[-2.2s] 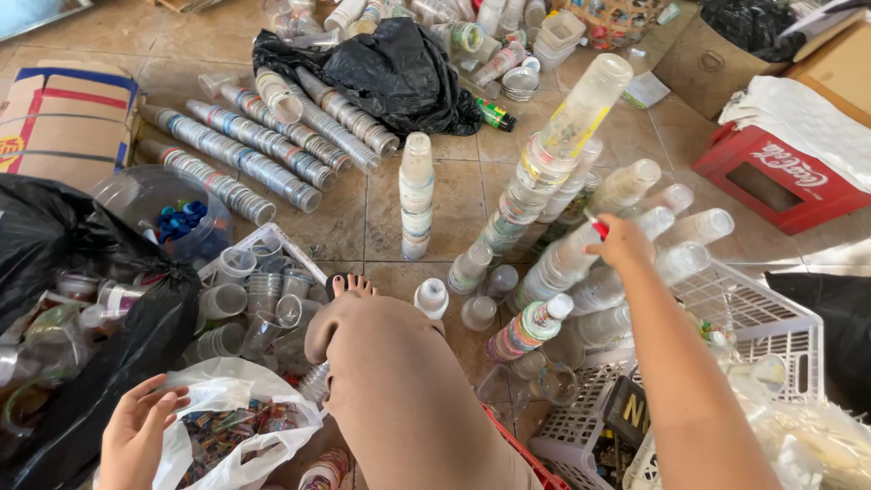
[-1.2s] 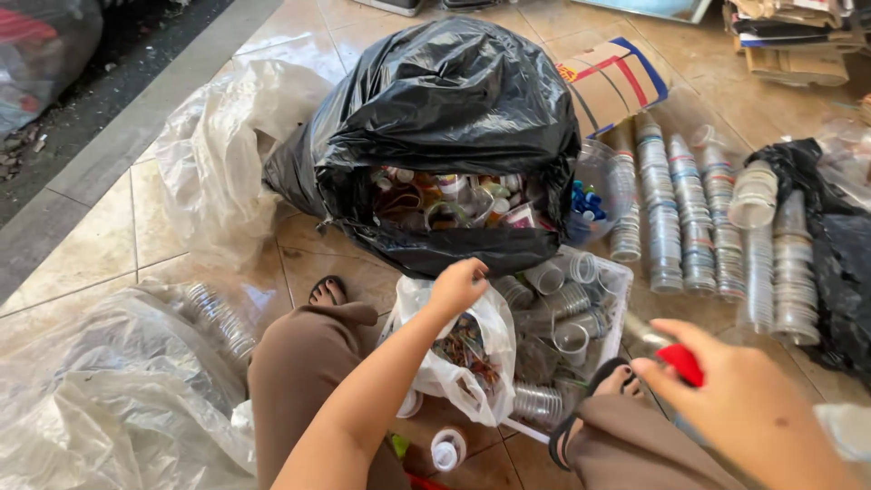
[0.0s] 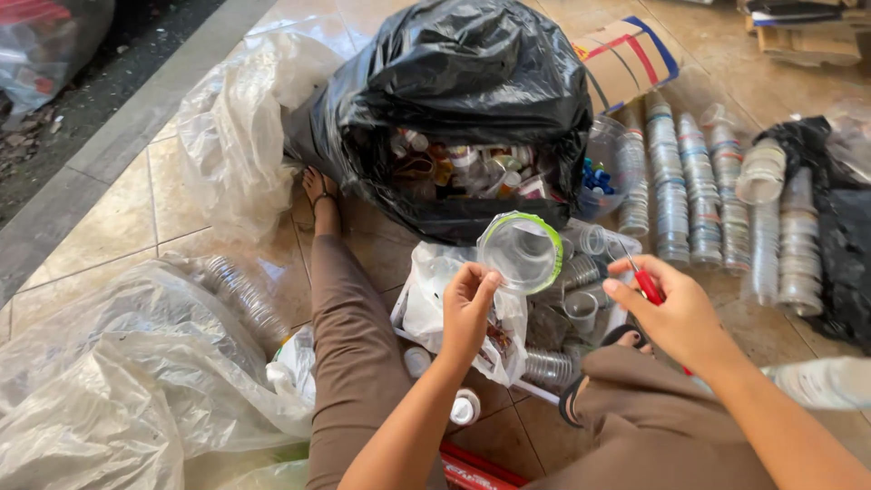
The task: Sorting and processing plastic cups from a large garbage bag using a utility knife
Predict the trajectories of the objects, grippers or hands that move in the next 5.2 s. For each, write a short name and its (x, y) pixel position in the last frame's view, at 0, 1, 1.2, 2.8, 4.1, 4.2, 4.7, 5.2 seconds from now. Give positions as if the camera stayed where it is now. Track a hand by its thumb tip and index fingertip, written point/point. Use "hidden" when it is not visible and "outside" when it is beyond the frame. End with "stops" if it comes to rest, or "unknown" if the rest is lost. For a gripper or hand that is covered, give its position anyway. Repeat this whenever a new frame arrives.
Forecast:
red utility knife: (649, 289) (561, 300) (560, 298) (589, 250) outside outside outside outside
clear plastic cup with green rim: (519, 252) (519, 316) (504, 307) (517, 289) outside outside outside hidden
left hand: (494, 277)/(497, 282) (483, 270)/(521, 280) (459, 266)/(495, 260) (512, 279)/(464, 235) unknown
right hand: (614, 290)/(611, 275) (552, 297)/(547, 287) (549, 319)/(553, 271) (552, 301)/(559, 251) outside outside outside outside

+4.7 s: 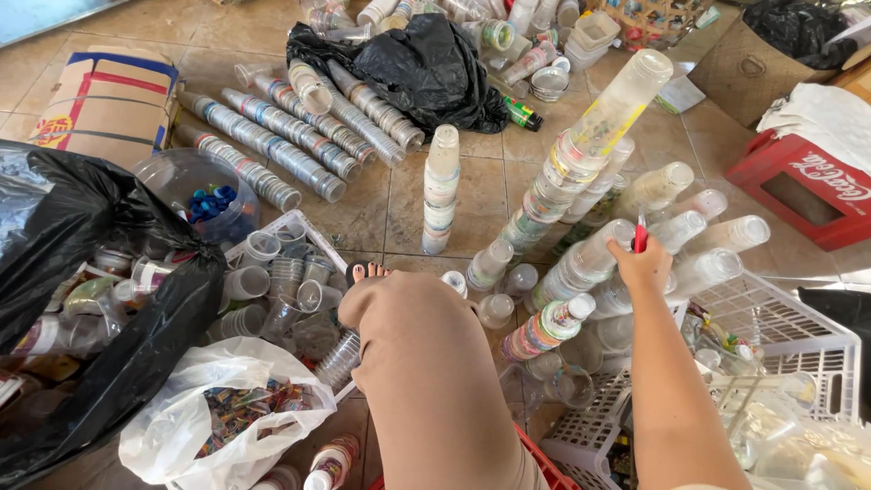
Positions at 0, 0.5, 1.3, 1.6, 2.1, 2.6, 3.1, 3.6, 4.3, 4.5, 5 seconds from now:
red utility knife: (640, 237) (649, 199) (276, 373) (282, 357) (283, 364) (222, 385) (238, 378) (219, 371) (258, 422) (279, 464) (248, 404)
small red and white cup: outside outside outside (1, 422) (14, 423) (214, 455) (202, 457) (160, 468) outside outside outside
right hand: (606, 242)/(634, 250) (599, 213)/(631, 195) (295, 386)/(249, 377) (295, 371)/(243, 356) (293, 381)/(254, 365) (240, 450)/(195, 404) (241, 434)/(244, 397) (212, 413)/(240, 391) (262, 479)/(297, 428) outside/(312, 455) (255, 469)/(266, 410)

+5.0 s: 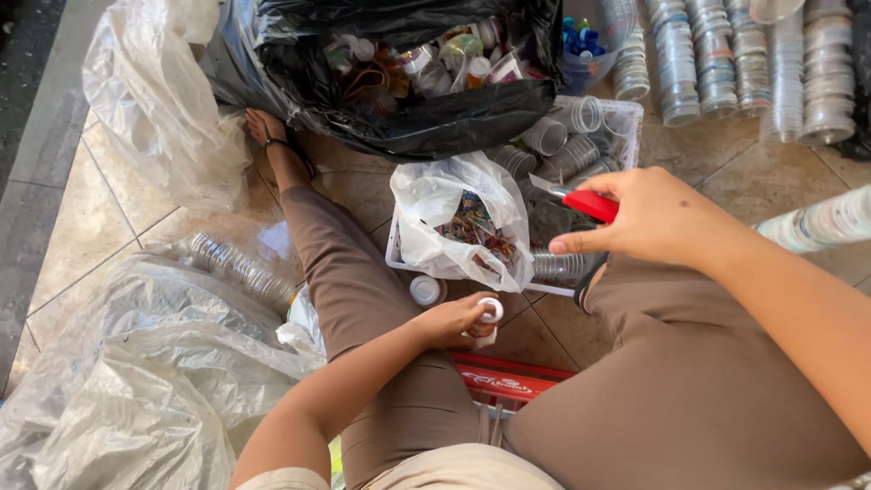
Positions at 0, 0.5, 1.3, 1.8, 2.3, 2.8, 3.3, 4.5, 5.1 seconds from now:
red utility knife: (589, 204) (593, 196) (598, 197) (598, 188) (605, 184) (607, 181) (606, 183) (627, 145) (669, 159)
small red and white cup: (486, 314) (481, 318) (453, 295) (436, 338) (469, 321) (466, 311) (485, 326) (476, 303) (476, 303)
short stack of small printed cups: (482, 333) (482, 333) (482, 333) (482, 333) (483, 313) (479, 300) stops
left hand: (475, 346)/(492, 314) (488, 323)/(491, 309) (457, 290)/(447, 268) (454, 329)/(447, 339) (472, 302)/(472, 309) (469, 301)/(456, 289) (484, 329)/(496, 316) (489, 287)/(497, 276) (358, 92)/(352, 81)
right hand: (559, 252)/(583, 220) (563, 238)/(583, 206) (578, 228)/(588, 205) (581, 213)/(586, 199) (586, 206)/(593, 193) (588, 202)/(596, 191) (590, 204)/(598, 195) (601, 168)/(605, 151) (642, 174)/(637, 167)

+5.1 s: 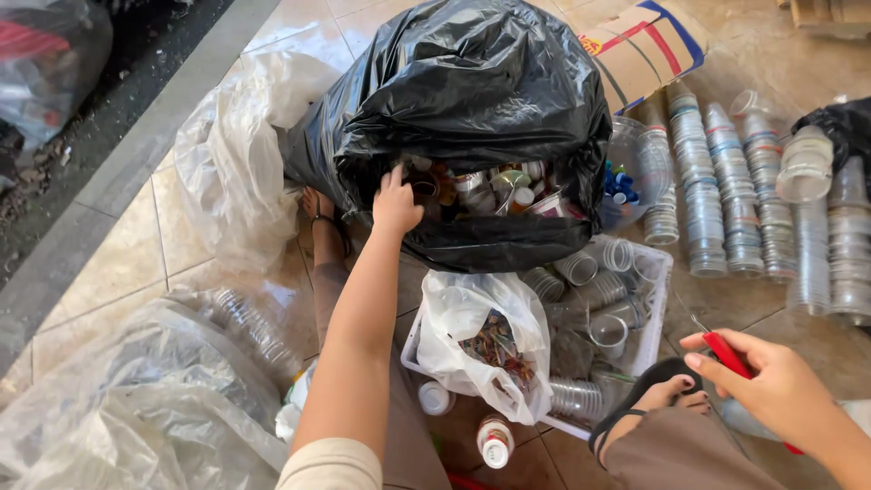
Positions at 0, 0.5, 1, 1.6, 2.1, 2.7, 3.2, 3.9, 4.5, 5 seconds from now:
red utility knife: (727, 355) (718, 342) (736, 295) (656, 318) (613, 339) (620, 348) (726, 306) (663, 349) outside outside
clear cup with fruit-print seal: hidden (427, 178) (563, 220) (584, 286) (564, 325) (568, 345) (642, 292) (594, 307) (557, 318) (557, 318)
plain clear plastic cup: hidden (417, 167) (603, 249) (592, 340) (558, 381) (554, 394) (509, 375) (525, 323) outside outside
left hand: (413, 198)/(409, 187) (426, 201)/(425, 187) (465, 262)/(513, 258) (551, 376)/(547, 348) (590, 418)/(535, 332) (577, 418)/(542, 339) (535, 403)/(499, 337) (459, 326)/(507, 258) (525, 347)/(534, 346) (434, 305)/(452, 298)
right hand: (697, 364)/(690, 350) (691, 354)/(685, 340) (702, 302)/(693, 285) (628, 341)/(624, 304) (596, 365)/(591, 332) (600, 373)/(602, 363) (693, 323)/(699, 321) (629, 367)/(603, 346) outside outside

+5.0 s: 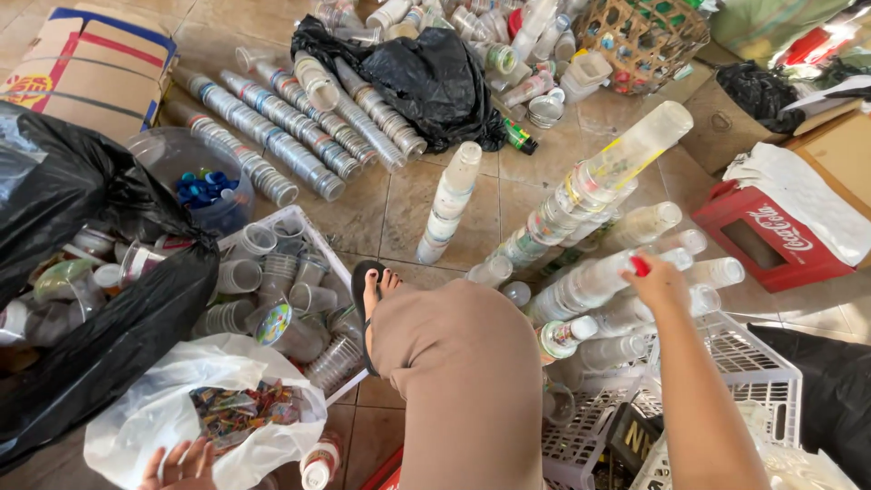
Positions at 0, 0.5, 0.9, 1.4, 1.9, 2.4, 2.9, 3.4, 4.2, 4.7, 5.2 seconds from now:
red utility knife: (640, 267) (588, 214) (383, 357) (369, 354) (252, 361) outside outside outside outside (158, 474) (206, 459)
clear cup with fruit-print seal: (282, 327) (282, 327) (282, 327) (303, 354) (275, 390) outside outside (181, 488) (206, 482) (215, 471) (236, 450)
left hand: (151, 476)/(163, 447) (281, 433)/(280, 416) (287, 386)/(268, 396) (288, 385)/(286, 390) (218, 470)/(245, 459) outside outside outside outside outside/(191, 484) outside/(216, 470)
right hand: (623, 276)/(640, 254) (555, 222)/(550, 199) (386, 368)/(365, 343) (370, 371)/(363, 356) (241, 414)/(236, 393) outside outside outside outside/(149, 484) outside/(145, 483) (219, 462)/(214, 441)

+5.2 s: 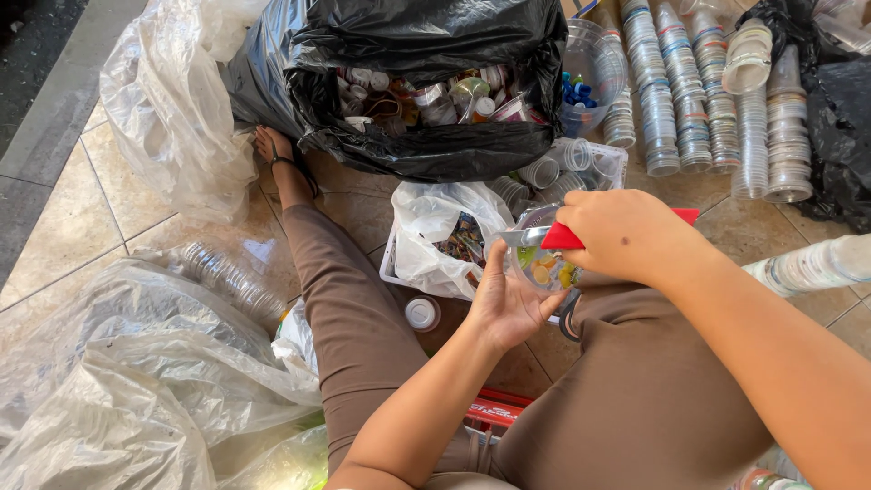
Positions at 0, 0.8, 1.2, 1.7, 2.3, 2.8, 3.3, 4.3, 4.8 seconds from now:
red utility knife: (562, 237) (626, 202) (605, 220) (581, 236) (563, 229) (568, 226) (561, 231) (587, 221) (572, 313)
clear cup with fruit-print seal: (544, 253) (506, 226) (536, 240) (499, 240) (491, 237) (498, 240) (502, 245) (492, 238) (473, 237)
left hand: (505, 233)/(546, 250) (469, 232)/(504, 211) (487, 234)/(533, 228) (481, 231)/(499, 227) (480, 220)/(487, 229) (481, 221)/(498, 228) (487, 224)/(500, 233) (465, 221)/(491, 216) (464, 231)/(477, 219)
right hand: (570, 246)/(574, 232) (588, 225)/(586, 181) (574, 238)/(587, 220) (563, 254)/(576, 220) (550, 230)/(555, 216) (556, 221)/(561, 209) (557, 231)/(571, 226) (575, 229)/(590, 227) (543, 266)/(547, 297)

